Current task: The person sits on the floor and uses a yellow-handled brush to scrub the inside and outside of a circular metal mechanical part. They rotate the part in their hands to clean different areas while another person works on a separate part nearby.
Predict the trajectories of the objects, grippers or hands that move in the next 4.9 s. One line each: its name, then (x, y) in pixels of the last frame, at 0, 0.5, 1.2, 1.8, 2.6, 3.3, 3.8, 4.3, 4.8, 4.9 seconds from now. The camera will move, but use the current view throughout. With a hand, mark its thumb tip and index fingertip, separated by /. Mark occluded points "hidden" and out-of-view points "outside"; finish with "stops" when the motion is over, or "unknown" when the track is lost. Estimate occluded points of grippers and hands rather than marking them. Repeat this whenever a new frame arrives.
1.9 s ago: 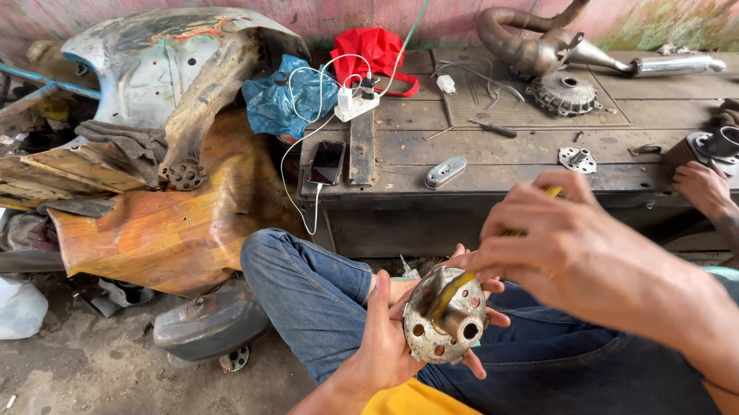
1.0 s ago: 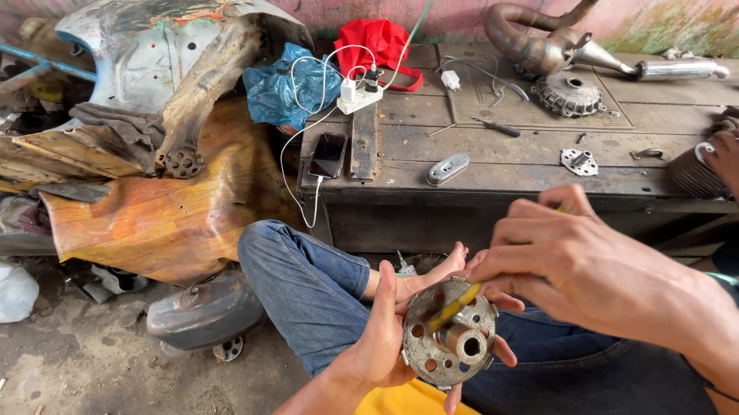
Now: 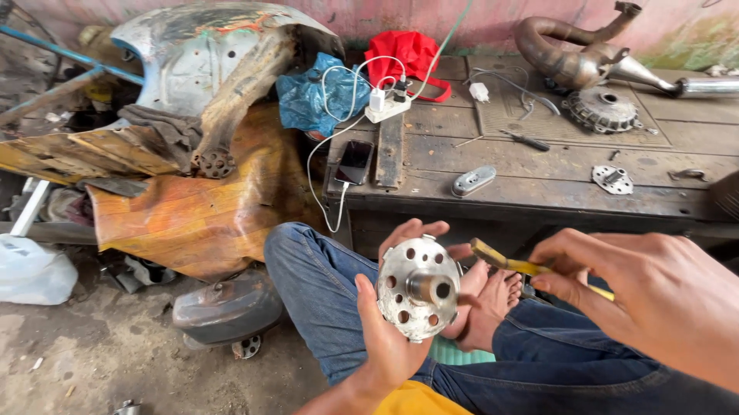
round perforated metal clutch hub: (418, 288) (418, 287) (416, 284) (405, 283) (414, 286) (431, 298) (436, 298) (432, 297) stops
yellow-handled brush: (540, 271) (470, 319) (470, 331) (461, 330) (541, 263) (530, 256) (533, 255) (522, 274) stops
left hand: (360, 275)/(419, 228) (371, 292)/(396, 239) (374, 295)/(391, 241) (362, 303)/(379, 244) (343, 259)/(410, 220) (372, 259)/(446, 235) (380, 255)/(456, 240) (374, 253)/(450, 236) (367, 254)/(443, 232) (369, 254)/(445, 233)
right hand: (540, 285)/(540, 261) (471, 343)/(476, 310) (468, 323)/(483, 337) (459, 327)/(478, 346) (521, 282)/(513, 285) (519, 278)/(505, 286) (534, 278)/(504, 287) (522, 291)/(499, 294) (523, 282)/(502, 285) (525, 281)/(501, 288)

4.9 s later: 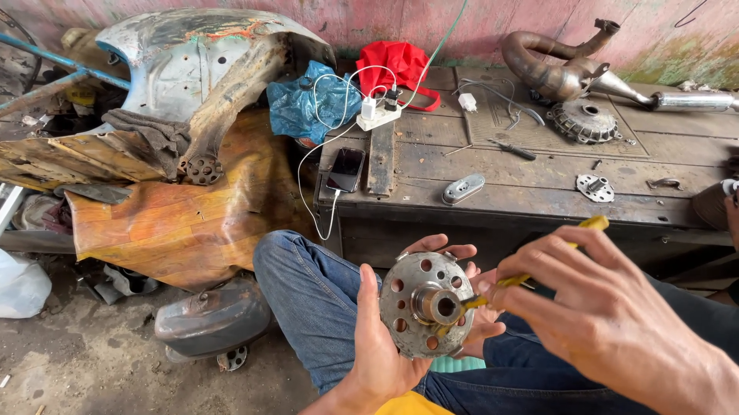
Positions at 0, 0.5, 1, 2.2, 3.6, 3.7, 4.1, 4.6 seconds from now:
yellow-handled brush: (520, 278) (515, 282) (526, 263) (509, 289) (518, 277) (513, 280) (529, 263) (526, 265)
left hand: (366, 263)/(442, 242) (365, 265)/(444, 244) (367, 264)/(443, 243) (353, 309)/(404, 251) (354, 297)/(418, 248) (356, 296)/(420, 246) (358, 295)/(421, 246) (360, 292)/(422, 246)
right hand: (522, 290)/(498, 297) (519, 298)/(494, 300) (526, 277)/(502, 288) (514, 301)/(487, 311) (522, 286)/(499, 299) (518, 292)/(496, 303) (539, 279)/(505, 296) (527, 283)/(502, 300)

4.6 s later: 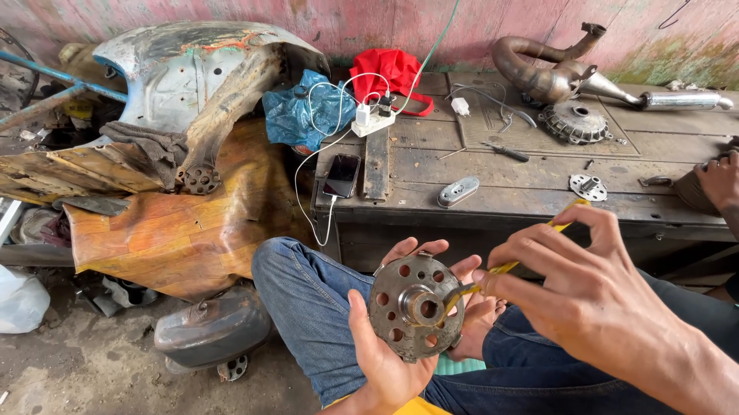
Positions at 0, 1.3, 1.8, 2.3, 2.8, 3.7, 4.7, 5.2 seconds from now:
yellow-handled brush: (514, 261) (500, 274) (509, 266) (518, 247) (513, 248) (533, 227) (503, 254) (522, 252)
left hand: (353, 292)/(414, 246) (353, 289)/(415, 244) (351, 286)/(418, 242) (351, 278)/(440, 241) (349, 276)/(437, 240) (340, 284)/(418, 238) (365, 281)/(422, 242) (366, 284)/(422, 239)
right hand: (516, 278)/(492, 295) (513, 287)/(482, 300) (530, 271)/(484, 279) (521, 270)/(492, 287) (514, 274)/(491, 283) (531, 244)/(515, 251) (514, 261)/(489, 262) (515, 262)/(499, 266)

